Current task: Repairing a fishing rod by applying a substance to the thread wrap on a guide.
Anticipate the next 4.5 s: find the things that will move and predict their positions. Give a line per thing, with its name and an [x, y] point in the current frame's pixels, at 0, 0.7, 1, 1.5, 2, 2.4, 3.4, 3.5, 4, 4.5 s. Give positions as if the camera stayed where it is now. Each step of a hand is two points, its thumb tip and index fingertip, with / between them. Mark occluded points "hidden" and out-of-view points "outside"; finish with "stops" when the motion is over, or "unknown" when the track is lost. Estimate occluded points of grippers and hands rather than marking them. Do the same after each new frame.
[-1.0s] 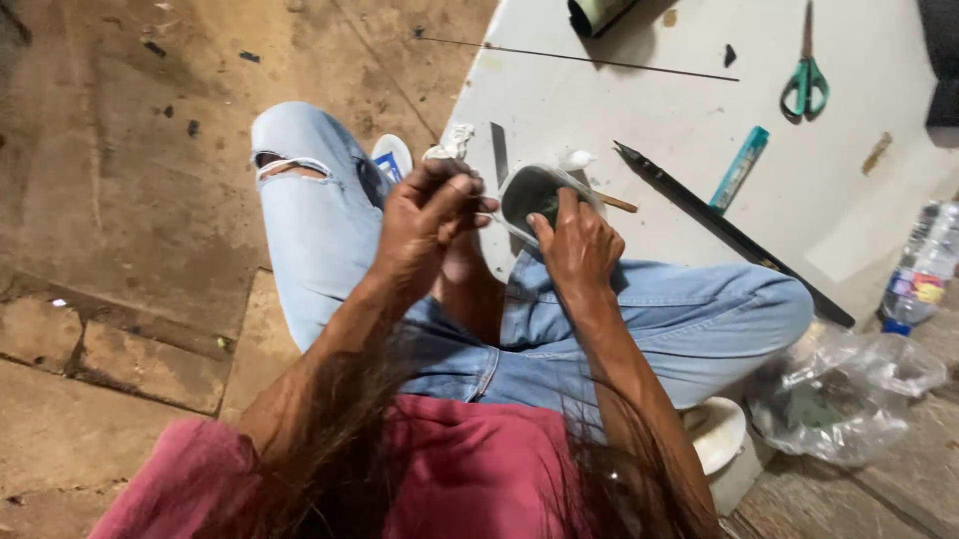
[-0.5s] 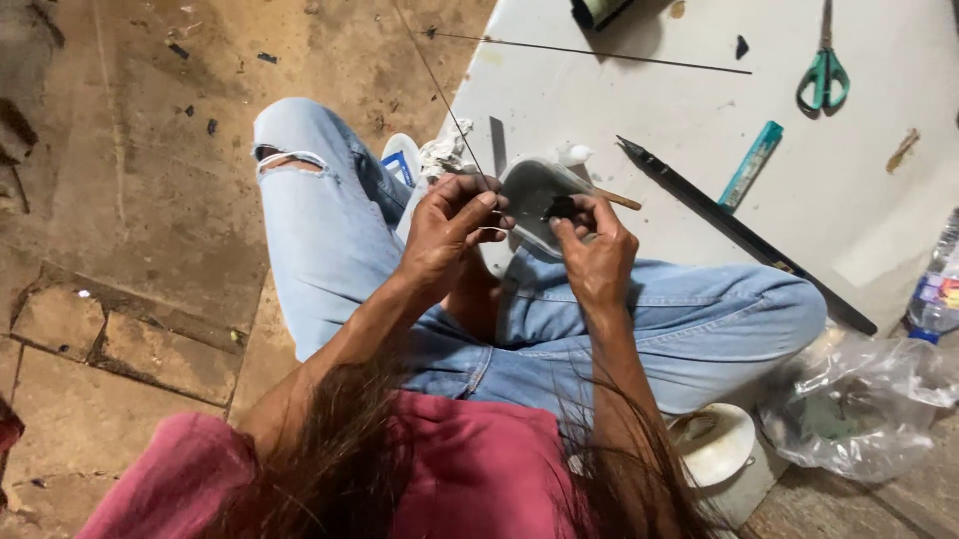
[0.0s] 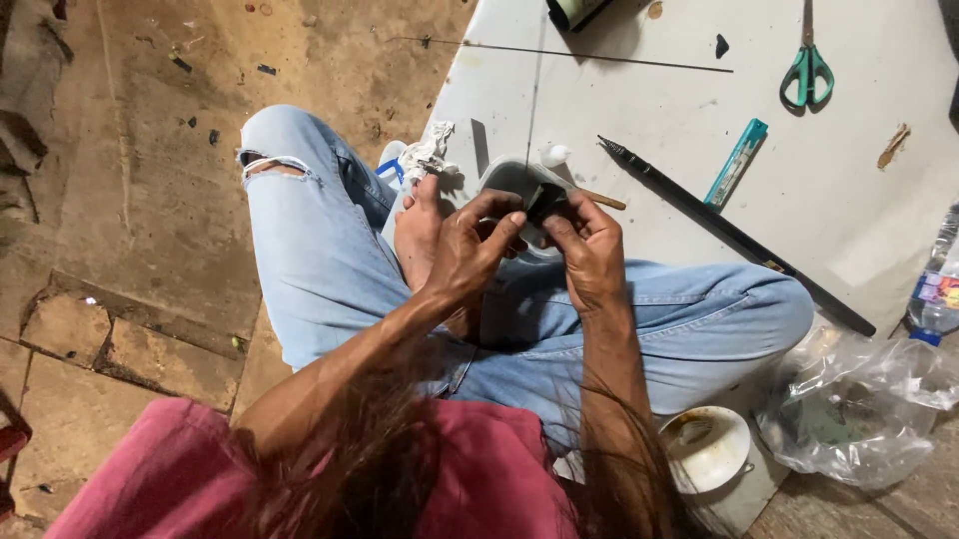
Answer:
thin black fishing rod tip section: [533, 108] [594, 129] [591, 109] [599, 132] [557, 120] [490, 121] [430, 127] [431, 122] [426, 128] [426, 131]
small dark piece of sandpaper: [545, 202] [533, 216] [527, 215] [541, 213] [520, 222] [525, 229] [544, 226] [537, 220] [526, 226] [552, 230]
left hand: [521, 219]/[522, 206] [524, 242]/[521, 233] [523, 245]/[519, 246] [526, 261]/[521, 251] [484, 206]/[486, 194] [514, 169]/[518, 170] [468, 152]/[467, 161] [467, 146]/[466, 153] [482, 171]/[486, 167] [478, 168]/[483, 167]
right hand: [547, 217]/[548, 198] [546, 207]/[543, 208] [541, 206]/[541, 205] [555, 199]/[554, 202] [530, 209]/[533, 214] [532, 214]/[543, 216] [540, 213]/[552, 215] [536, 214]/[546, 213] [540, 215]/[543, 205] [577, 213]/[579, 200]

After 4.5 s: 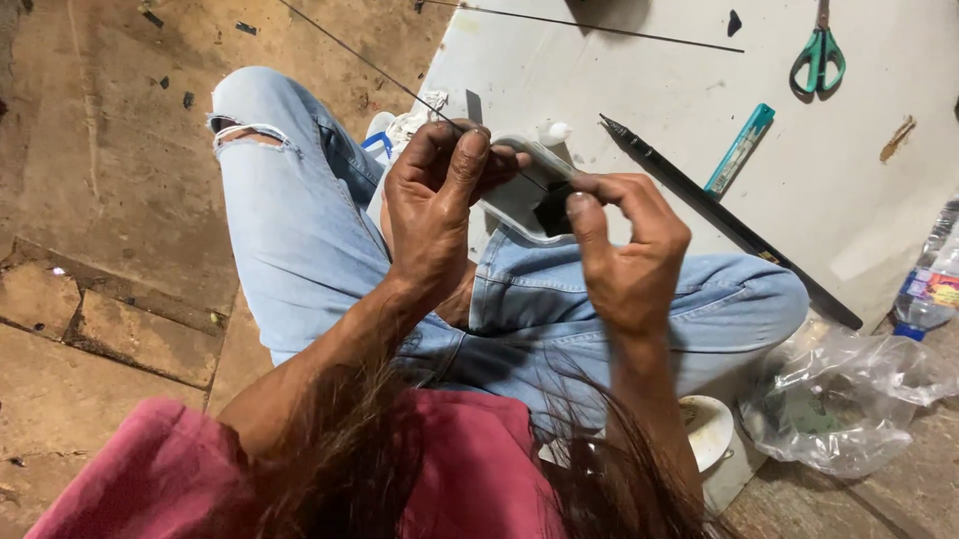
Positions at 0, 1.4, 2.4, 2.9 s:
thin black fishing rod tip section: [420, 99] [433, 125] [423, 104] [420, 116]
small dark piece of sandpaper: [553, 211] [526, 234] [525, 245] [514, 245]
left hand: [476, 142]/[480, 141] [490, 178]/[492, 186] [504, 195]/[508, 200] [494, 194]/[499, 199]
right hand: [580, 193]/[583, 179] [543, 219]/[555, 219] [544, 225]/[554, 231] [535, 228]/[542, 233]

